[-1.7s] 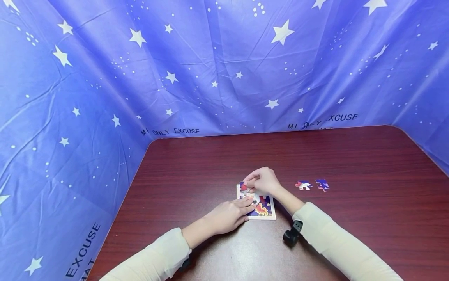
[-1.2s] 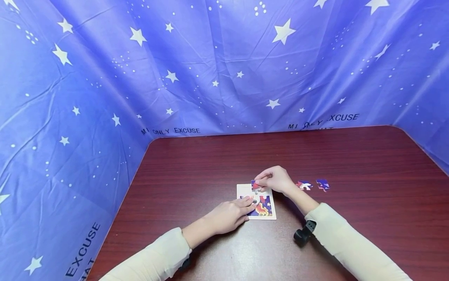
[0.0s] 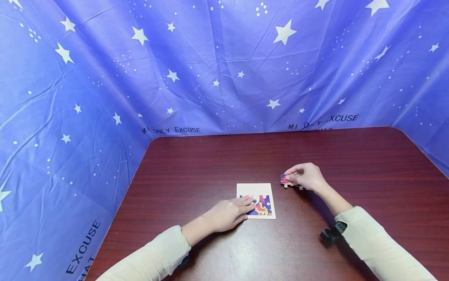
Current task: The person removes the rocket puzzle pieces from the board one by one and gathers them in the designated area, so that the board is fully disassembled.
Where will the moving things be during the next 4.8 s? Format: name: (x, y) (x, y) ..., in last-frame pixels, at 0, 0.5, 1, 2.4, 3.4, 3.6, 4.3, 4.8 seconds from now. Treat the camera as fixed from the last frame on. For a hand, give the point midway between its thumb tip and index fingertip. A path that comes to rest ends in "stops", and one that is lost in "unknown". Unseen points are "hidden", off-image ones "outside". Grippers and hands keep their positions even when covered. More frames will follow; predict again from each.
right hand: (290, 177) (290, 180) (289, 181) (268, 201) (268, 204) (268, 204) (268, 200) (274, 195)

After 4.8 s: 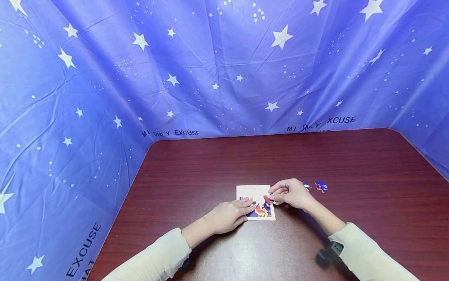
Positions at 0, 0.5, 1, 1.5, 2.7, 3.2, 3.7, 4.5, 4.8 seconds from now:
red and blue edge puzzle piece: (269, 200) (283, 202) (300, 202) (317, 202) (325, 200) stops
right hand: (273, 197) (288, 198) (307, 199) (324, 199) (332, 197) (332, 197) (320, 188) (262, 195) (258, 199)

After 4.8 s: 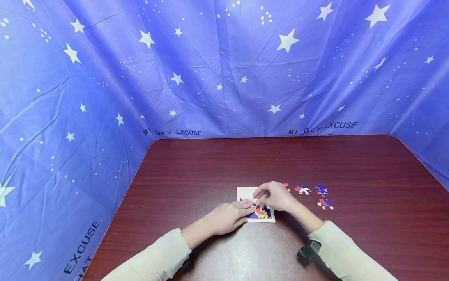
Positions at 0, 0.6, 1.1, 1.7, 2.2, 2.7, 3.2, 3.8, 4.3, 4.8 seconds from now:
white puzzle piece with rocket window: (255, 203) (255, 203) (256, 203) (255, 202) (255, 204) (254, 201) (253, 201) (257, 200) (269, 203) (291, 204)
right hand: (259, 201) (260, 202) (262, 204) (261, 205) (260, 207) (259, 203) (260, 200) (261, 199) (274, 199) (297, 202)

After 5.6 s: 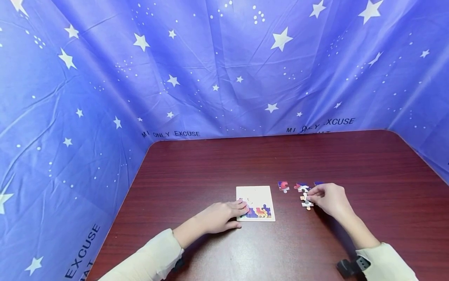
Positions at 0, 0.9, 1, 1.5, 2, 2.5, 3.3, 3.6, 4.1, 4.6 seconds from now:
right hand: (312, 199) (302, 196) (296, 196) (264, 200) (254, 206) (254, 206) (253, 203) (252, 202) (251, 200) (251, 198)

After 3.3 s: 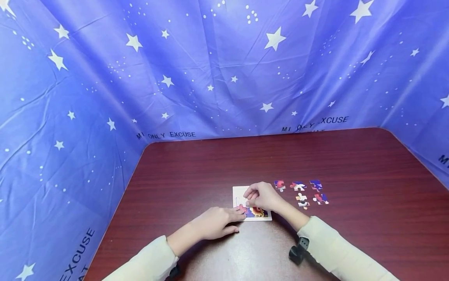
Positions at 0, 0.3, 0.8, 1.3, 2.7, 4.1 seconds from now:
blue and white edge puzzle piece: (241, 201) (242, 201) (242, 201) (241, 201) (282, 197) (282, 202)
right hand: (250, 202) (249, 202) (247, 200) (247, 198) (288, 196) (283, 200)

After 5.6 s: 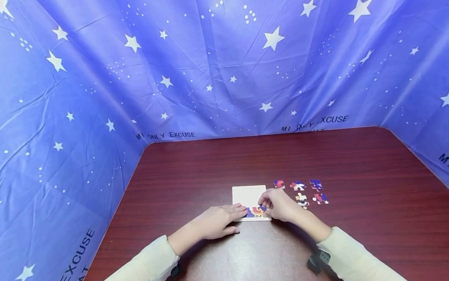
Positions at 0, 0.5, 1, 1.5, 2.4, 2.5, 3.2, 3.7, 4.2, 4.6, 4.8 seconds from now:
yellow and purple corner puzzle piece: (262, 212) (262, 211) (262, 211) (262, 211) (262, 211) (265, 210) (291, 211) (312, 211) (325, 212) stops
right hand: (266, 211) (266, 210) (264, 209) (264, 208) (264, 206) (267, 206) (295, 207) (318, 209) (333, 212) stops

